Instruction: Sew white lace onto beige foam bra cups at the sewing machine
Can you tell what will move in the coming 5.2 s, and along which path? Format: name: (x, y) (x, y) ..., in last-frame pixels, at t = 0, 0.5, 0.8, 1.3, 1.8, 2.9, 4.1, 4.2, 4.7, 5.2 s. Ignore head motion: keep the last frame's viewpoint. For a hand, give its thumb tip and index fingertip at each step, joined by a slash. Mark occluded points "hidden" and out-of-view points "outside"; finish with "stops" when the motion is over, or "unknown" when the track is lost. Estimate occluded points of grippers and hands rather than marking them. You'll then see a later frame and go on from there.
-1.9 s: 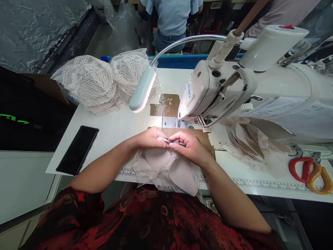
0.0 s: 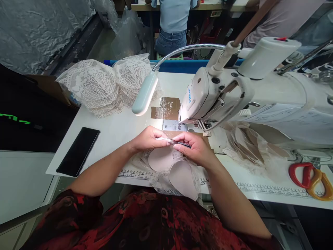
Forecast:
black metal thread snips: (180, 143) (178, 144) (179, 135) (177, 139) (177, 140) (201, 169) (180, 141) (180, 141) (180, 141) (181, 143)
beige bra cup with white lace: (160, 158) (160, 160) (161, 158) (162, 157) (162, 159) (158, 156) (169, 140) (170, 140) (168, 136) (168, 134)
left hand: (171, 145)/(170, 144) (170, 146)/(168, 147) (172, 143)/(170, 146) (155, 134)/(153, 134) (171, 146)/(162, 146) (161, 148)/(158, 147) (169, 145)/(176, 139) (172, 142)/(177, 136) (173, 139)/(179, 128) (175, 141)/(180, 131)
right hand: (175, 145)/(172, 142) (171, 144)/(169, 143) (173, 140)/(171, 134) (171, 142)/(172, 143) (169, 142)/(170, 142) (191, 171)/(197, 176) (185, 142)/(180, 140) (185, 142)/(179, 138) stops

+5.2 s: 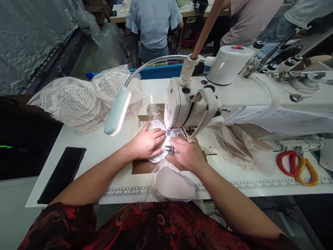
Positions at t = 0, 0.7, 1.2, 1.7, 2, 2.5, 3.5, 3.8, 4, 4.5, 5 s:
black metal thread snips: (172, 149) (189, 166) (175, 168) (197, 165) (209, 163) (226, 160) (262, 207) (272, 179) (285, 172) (287, 205) outside
beige bra cup with white lace: (157, 142) (154, 137) (134, 151) (2, 75) (67, 105) (67, 102) stops
beige bra cup with white lace: (173, 183) (172, 182) (159, 170) (97, 79) (118, 90) (116, 86) stops
beige bra cup with white lace: hidden hidden hidden hidden hidden hidden (233, 187) (236, 178) (242, 174) (236, 174) (228, 215)
left hand: (164, 149)/(168, 138) (159, 141)/(163, 130) (130, 149)/(132, 142) (16, 90)/(10, 73) (90, 110)/(77, 89) (93, 129)/(91, 111) (234, 169)/(228, 160) (233, 170)/(226, 149) (229, 182)/(228, 163) unknown
right hand: (175, 150)/(169, 142) (179, 172)/(184, 168) (168, 167)/(168, 162) (98, 109)/(88, 104) (128, 117)/(117, 107) (216, 155)/(213, 148) (230, 193)/(235, 195) (247, 174)/(252, 165) (266, 164)/(260, 165) (253, 194)/(240, 181) (244, 237)/(236, 229)

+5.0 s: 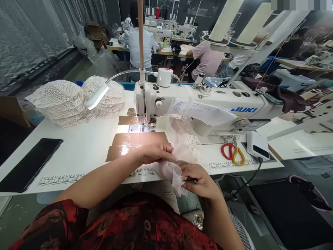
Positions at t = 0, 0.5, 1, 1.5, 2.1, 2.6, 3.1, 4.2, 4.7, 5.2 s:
black metal thread snips: (191, 180) (182, 148) hidden hidden (169, 150) (176, 149) stops
beige bra cup with white lace: (170, 169) (95, 163) (113, 144) (112, 142) (118, 134) (130, 136) hidden (85, 134) stops
beige bra cup with white lace: hidden (93, 188) (99, 174) (99, 173) (105, 170) (135, 178) (190, 147) (137, 162) (135, 156) (131, 150)
left hand: (179, 159)/(175, 160) (65, 175)/(83, 169) (115, 157)/(123, 152) (115, 161)/(122, 156) (116, 159)/(125, 155) (128, 151)/(129, 147) (103, 153)/(107, 141) (119, 176)/(124, 174) (119, 154)/(126, 151) (128, 170)/(123, 168)
right hand: (182, 187)/(178, 183) (179, 148)/(176, 144) (137, 153)/(133, 152) (117, 153)/(127, 163) (156, 148)/(156, 144) (137, 177)/(136, 173) (148, 166)/(143, 169) (139, 163)/(145, 146) (149, 149)/(144, 154) (144, 148)/(147, 151)

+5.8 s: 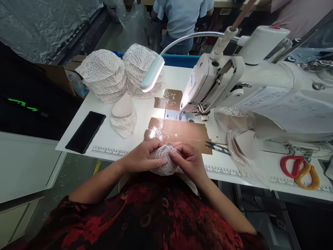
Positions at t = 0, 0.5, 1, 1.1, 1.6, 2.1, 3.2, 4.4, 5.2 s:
beige bra cup with white lace: (123, 113) (123, 113) (123, 113) (123, 113) (123, 113) (123, 113) (123, 113) (113, 122) (311, 173)
beige bra cup with white lace: (164, 159) (166, 160) (170, 161) (172, 160) (172, 146) (170, 121) (169, 113) (128, 112) (128, 112)
left hand: (166, 162)/(167, 153) (170, 154)/(167, 154) (174, 154)/(168, 154) (174, 157)/(171, 154) (170, 136)/(164, 138) (180, 130)/(176, 132) (174, 122)/(181, 119) (110, 117)/(115, 114) (142, 134)/(142, 124)
right hand: (170, 152)/(171, 157) (171, 152)/(173, 157) (173, 148)/(176, 153) (175, 148)/(178, 153) (186, 140)/(184, 141) (188, 130)/(182, 131) (186, 131)/(178, 125) (180, 134)/(176, 126) (275, 167)/(279, 156)

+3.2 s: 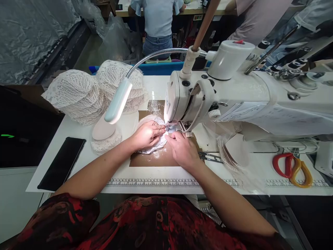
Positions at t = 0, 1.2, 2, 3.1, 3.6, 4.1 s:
beige bra cup with white lace: (105, 133) (93, 147) (305, 193) (161, 176) (160, 168) (165, 168)
beige bra cup with white lace: (150, 133) (103, 137) stops
left hand: (161, 136)/(168, 133) (84, 147)/(92, 141) (127, 157)/(126, 145) (145, 186)/(152, 168) (131, 163)/(140, 163) (150, 193)/(144, 193)
right hand: (174, 144)/(166, 138) (166, 153)/(162, 142) (268, 189)/(269, 174) (169, 182)/(177, 169) (176, 170)/(173, 165) (181, 164)/(181, 163)

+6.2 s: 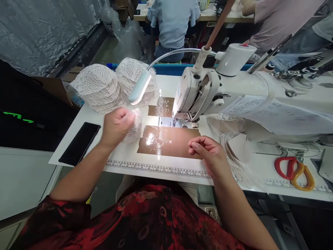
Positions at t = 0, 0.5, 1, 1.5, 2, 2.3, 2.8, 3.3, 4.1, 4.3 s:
beige bra cup with white lace: (132, 126) (160, 126) (160, 125) (161, 123) (161, 124) (161, 133) (165, 153) (165, 148) (163, 133) (162, 135)
left hand: (141, 116)/(137, 123) (176, 139)/(171, 143) (173, 132)/(174, 132) (173, 129)/(175, 127) (168, 127)/(173, 121) (161, 143)/(170, 143) (168, 141)/(173, 137) (169, 137)/(173, 128) (169, 139)/(167, 139) (168, 138)/(166, 141)
right hand: (192, 142)/(190, 143) (180, 138)/(173, 136) (180, 136)/(174, 130) (181, 135)/(174, 130) (182, 137)/(174, 132) (183, 137)/(175, 134) (180, 139)/(173, 135) (182, 137)/(176, 132) (185, 137)/(177, 134) (182, 139)/(174, 135)

